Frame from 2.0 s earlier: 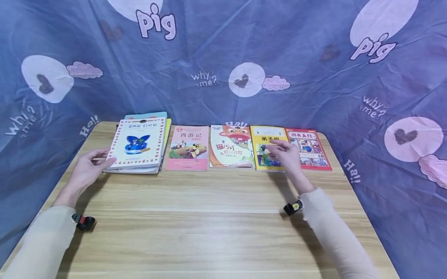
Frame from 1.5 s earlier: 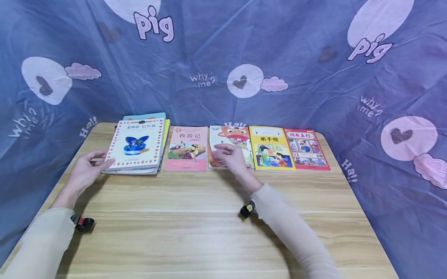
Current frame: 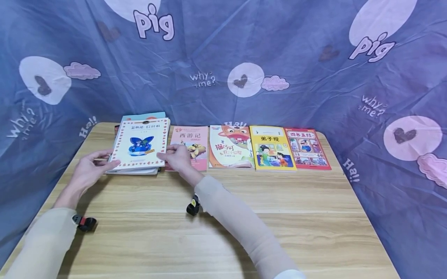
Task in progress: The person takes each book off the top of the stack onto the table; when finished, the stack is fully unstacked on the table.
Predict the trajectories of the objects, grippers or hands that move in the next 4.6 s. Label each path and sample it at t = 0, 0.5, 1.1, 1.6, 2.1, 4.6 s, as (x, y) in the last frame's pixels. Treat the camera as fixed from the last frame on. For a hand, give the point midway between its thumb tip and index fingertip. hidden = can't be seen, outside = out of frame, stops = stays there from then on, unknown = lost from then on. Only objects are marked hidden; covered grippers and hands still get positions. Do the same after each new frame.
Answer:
white book with blue butterfly cover: (141, 144) (147, 147) (170, 155) (208, 162) (257, 172) (332, 201)
right hand: (162, 152) (172, 153) (196, 157) (235, 165) (285, 181) (368, 213)

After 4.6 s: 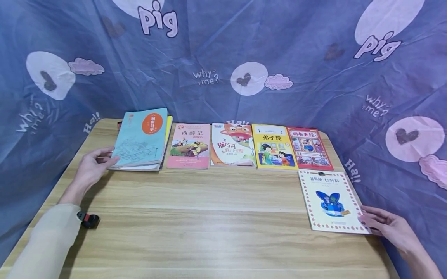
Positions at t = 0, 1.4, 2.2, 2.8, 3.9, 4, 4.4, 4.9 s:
light blue book with orange oval: (140, 139) (140, 138) (141, 138) (141, 138) (155, 143) (158, 144) (169, 148) (189, 155)
right hand: (369, 214) (219, 159) (169, 151) (162, 149) (177, 153) (179, 154) (192, 158) (216, 166)

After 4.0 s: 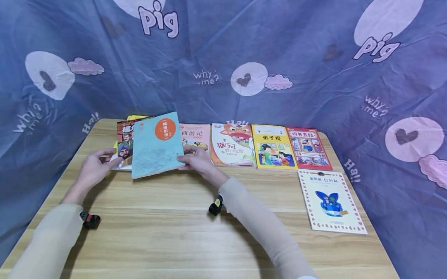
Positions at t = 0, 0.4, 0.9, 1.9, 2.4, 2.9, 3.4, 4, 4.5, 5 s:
light blue book with orange oval: (158, 145) (169, 149) (189, 156) (268, 186) (287, 203) (289, 205) (291, 207) (285, 207) stops
right hand: (179, 155) (192, 158) (216, 167) (300, 208) (320, 226) unknown

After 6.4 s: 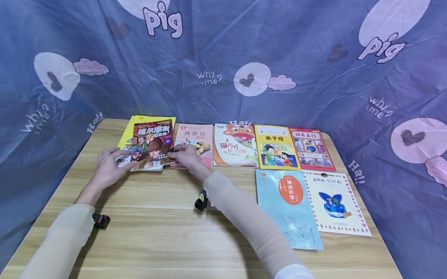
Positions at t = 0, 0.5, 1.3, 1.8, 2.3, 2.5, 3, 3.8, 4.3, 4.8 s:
dark red Sherlock Holmes book: (152, 145) (155, 145) (184, 157) (210, 182) (234, 198) (235, 201) (232, 198) stops
left hand: (134, 158) (127, 153) (124, 151) stops
right hand: (171, 152) (175, 152) (206, 171) (235, 199) (258, 216) (260, 218) (256, 215) (248, 198) (201, 171) (173, 159)

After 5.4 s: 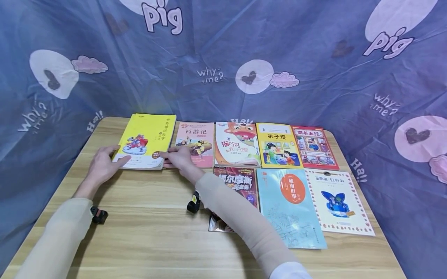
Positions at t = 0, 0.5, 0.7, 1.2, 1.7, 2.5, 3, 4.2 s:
yellow mythology book with red and blue figures: (145, 141) (151, 143) (155, 146) (168, 161) (177, 183) (183, 209) stops
right hand: (164, 153) (171, 154) (176, 155) (191, 170) (203, 196) (211, 225) (208, 227) (170, 166)

